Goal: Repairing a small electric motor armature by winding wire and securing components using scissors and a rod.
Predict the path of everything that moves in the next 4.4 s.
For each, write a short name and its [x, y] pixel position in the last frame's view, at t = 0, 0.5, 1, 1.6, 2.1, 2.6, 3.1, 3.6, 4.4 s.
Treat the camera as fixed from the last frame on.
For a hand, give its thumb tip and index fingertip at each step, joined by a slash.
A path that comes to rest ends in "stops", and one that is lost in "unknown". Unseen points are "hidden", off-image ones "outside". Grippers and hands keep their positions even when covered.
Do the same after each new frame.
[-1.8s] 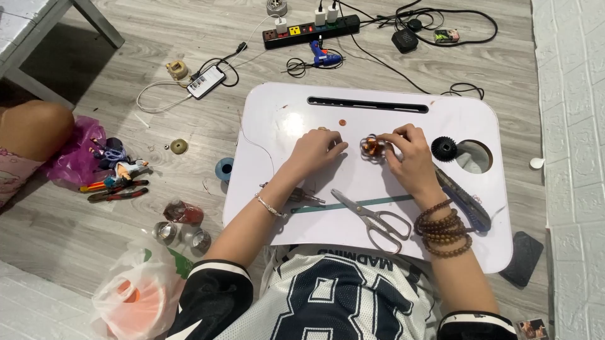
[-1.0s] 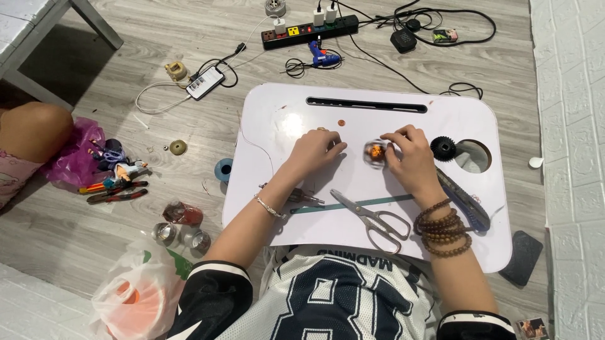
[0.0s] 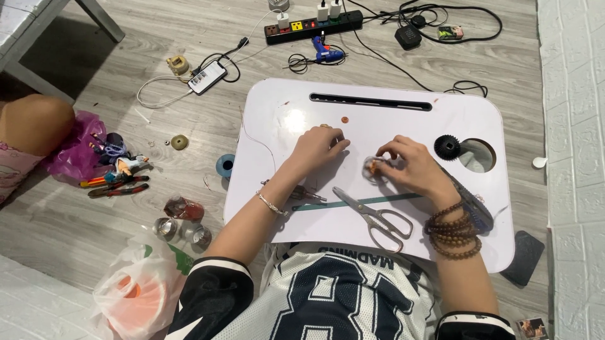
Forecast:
gray multi-ring spool wound with copper wire: [377, 167] [385, 159] [382, 164] [385, 165] [387, 158] [391, 161] [381, 154] [382, 147] [376, 152]
motor armature with steel shaft: [302, 194] [302, 194] [302, 194] [302, 194] [302, 194] [302, 194] [302, 194] [302, 194] [352, 135]
left hand: [344, 142]/[340, 143] [345, 143]/[340, 143] [346, 142]/[341, 143] [344, 143]/[340, 144] [345, 143]/[340, 144] [345, 143]/[340, 144] [347, 126]/[344, 131] [299, 207]/[299, 187] [361, 143]/[349, 125]
right hand: [381, 165]/[380, 155] [393, 153]/[384, 145] [381, 169]/[385, 159] [399, 163]/[392, 155] [391, 161]/[384, 152] [382, 165]/[389, 155] [378, 167]/[381, 147] [395, 138]/[383, 136] [385, 148]/[378, 143]

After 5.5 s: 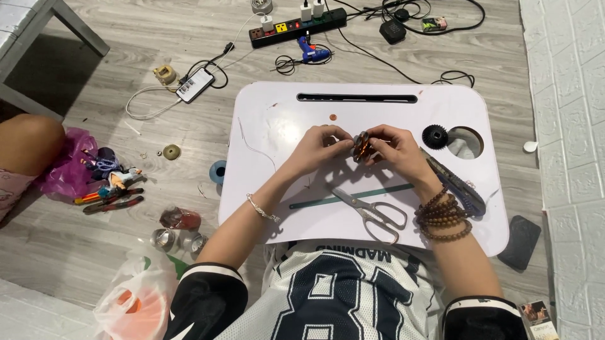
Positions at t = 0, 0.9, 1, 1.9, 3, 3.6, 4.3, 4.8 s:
gray multi-ring spool wound with copper wire: [362, 146] [358, 136] [361, 136] [359, 136] [357, 143] [361, 141] [380, 120] [386, 115]
left hand: [350, 145]/[350, 142] [339, 127]/[341, 131] [339, 123]/[339, 126] [347, 135]/[352, 134] [344, 138]/[349, 136] [356, 151]/[359, 147] stops
right hand: [373, 141]/[364, 136] [372, 138]/[368, 131] [375, 137]/[370, 130] [371, 139]/[371, 132] [369, 144]/[367, 138] [373, 139]/[370, 134] [384, 127]/[382, 118] [389, 126]/[391, 115]

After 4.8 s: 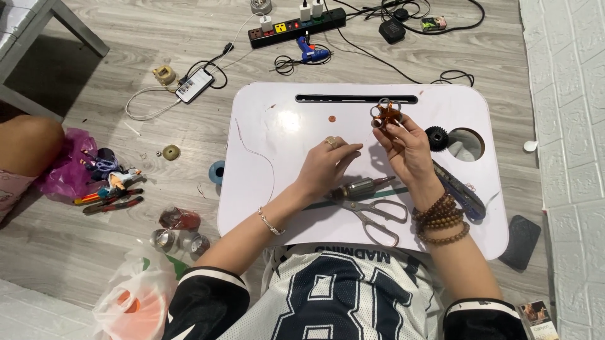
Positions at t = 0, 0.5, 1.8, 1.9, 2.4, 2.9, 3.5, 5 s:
gray multi-ring spool wound with copper wire: [387, 114] [380, 116] [404, 109] [411, 107] [437, 100] [530, 136] hidden [498, 197]
motor armature with steel shaft: [359, 188] [359, 188] [360, 180] [357, 164] [338, 139] [260, 125] [250, 145] [217, 142]
white lap table: [360, 167] [360, 167] [360, 167] [360, 167] [360, 167] [363, 168] [365, 171] [354, 183]
left hand: [357, 151]/[360, 148] [366, 161]/[368, 152] [359, 191]/[353, 176] [364, 175]/[354, 164] [344, 143]/[342, 140] [279, 123]/[271, 131] [262, 148]/[253, 138] [232, 140]/[234, 139]
right hand: [390, 125]/[391, 114] [384, 123]/[389, 117] [398, 118]/[410, 119] [403, 115]/[417, 117] [429, 106]/[442, 110] [523, 145]/[538, 147] [475, 180]/[475, 161] [495, 210]/[500, 201]

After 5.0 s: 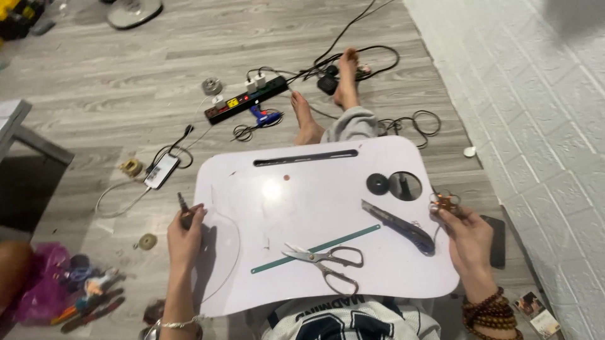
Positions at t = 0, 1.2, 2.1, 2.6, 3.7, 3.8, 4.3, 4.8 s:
gray multi-ring spool wound with copper wire: [444, 204] [459, 217] [409, 119] [437, 128] [445, 130] [443, 131] [404, 125] [367, 130]
motor armature with steel shaft: [186, 217] [205, 233] [304, 155] [318, 177] [316, 177] [316, 177] [304, 175] [295, 178]
white lap table: [320, 224] [327, 235] [310, 243] stops
left hand: [200, 212]/[203, 210] [220, 230]/[213, 233] [276, 145]/[312, 110] [309, 174]/[325, 133] [339, 201]/[321, 124] [335, 197]/[322, 127] [317, 186]/[308, 131] [305, 192]/[297, 142]
right hand: [445, 216]/[448, 207] [460, 229]/[463, 224] [399, 139]/[419, 114] [421, 144]/[448, 129] [427, 146]/[458, 132] [425, 145]/[457, 133] [396, 147]/[417, 128] [368, 153]/[374, 129]

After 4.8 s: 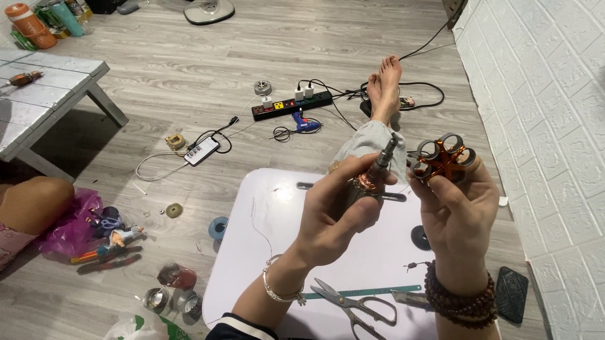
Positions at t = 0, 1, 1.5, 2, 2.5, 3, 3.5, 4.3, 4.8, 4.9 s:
gray multi-ring spool wound with copper wire: [442, 159] [452, 177] [442, 188] [409, 209] [427, 224] [421, 218] [404, 195] [405, 206] [404, 223] [405, 225]
motor armature with steel shaft: [366, 190] [352, 192] [337, 186] [337, 181] [328, 178] [329, 179] [338, 190] [352, 195] [346, 176] [348, 175]
left hand: [373, 206]/[377, 155] [370, 205]/[375, 155] [357, 193]/[356, 145] [353, 189]/[355, 144] [343, 184]/[344, 140] [343, 185]/[343, 143] [357, 200]/[357, 156] [371, 201]/[381, 168] [350, 176]/[366, 146] [350, 175]/[367, 144]
right hand: [439, 182]/[449, 159] [446, 197]/[460, 155] [442, 203]/[442, 161] [401, 225]/[395, 179] [427, 231]/[416, 214] [414, 215]/[411, 193] [392, 210]/[391, 158] [371, 199]/[376, 191] [391, 207]/[388, 210] [396, 206]/[392, 204]

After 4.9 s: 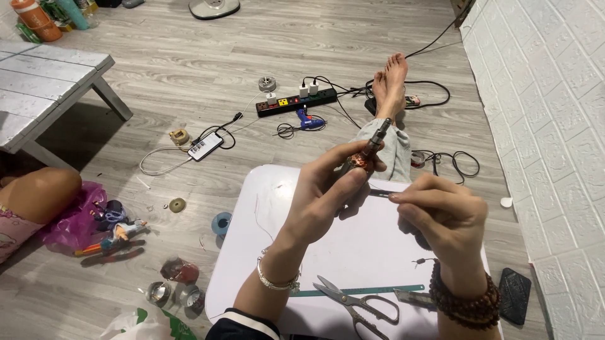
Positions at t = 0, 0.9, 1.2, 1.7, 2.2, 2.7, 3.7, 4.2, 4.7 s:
gray multi-ring spool wound with copper wire: [410, 224] [442, 254] [439, 255] [439, 252] [440, 250] [441, 254] hidden hidden hidden
motor armature with steel shaft: [354, 172] [365, 175] [366, 174] [363, 170] [361, 171] [369, 177] [376, 182] [377, 185] [380, 188]
left hand: [357, 172]/[374, 142] [359, 177]/[377, 133] [359, 169]/[361, 117] [351, 159]/[375, 127] [355, 183]/[370, 124] [358, 200]/[383, 131] [362, 205]/[395, 138] [363, 207]/[398, 140] [367, 214]/[403, 143]
right hand: [401, 205]/[397, 203] [422, 234]/[417, 231] [417, 234]/[411, 233] [417, 230]/[411, 228] [418, 228]/[414, 225] [420, 237]/[413, 237] [431, 236]/[422, 237] [425, 229]/[419, 230] [425, 230]/[413, 225]

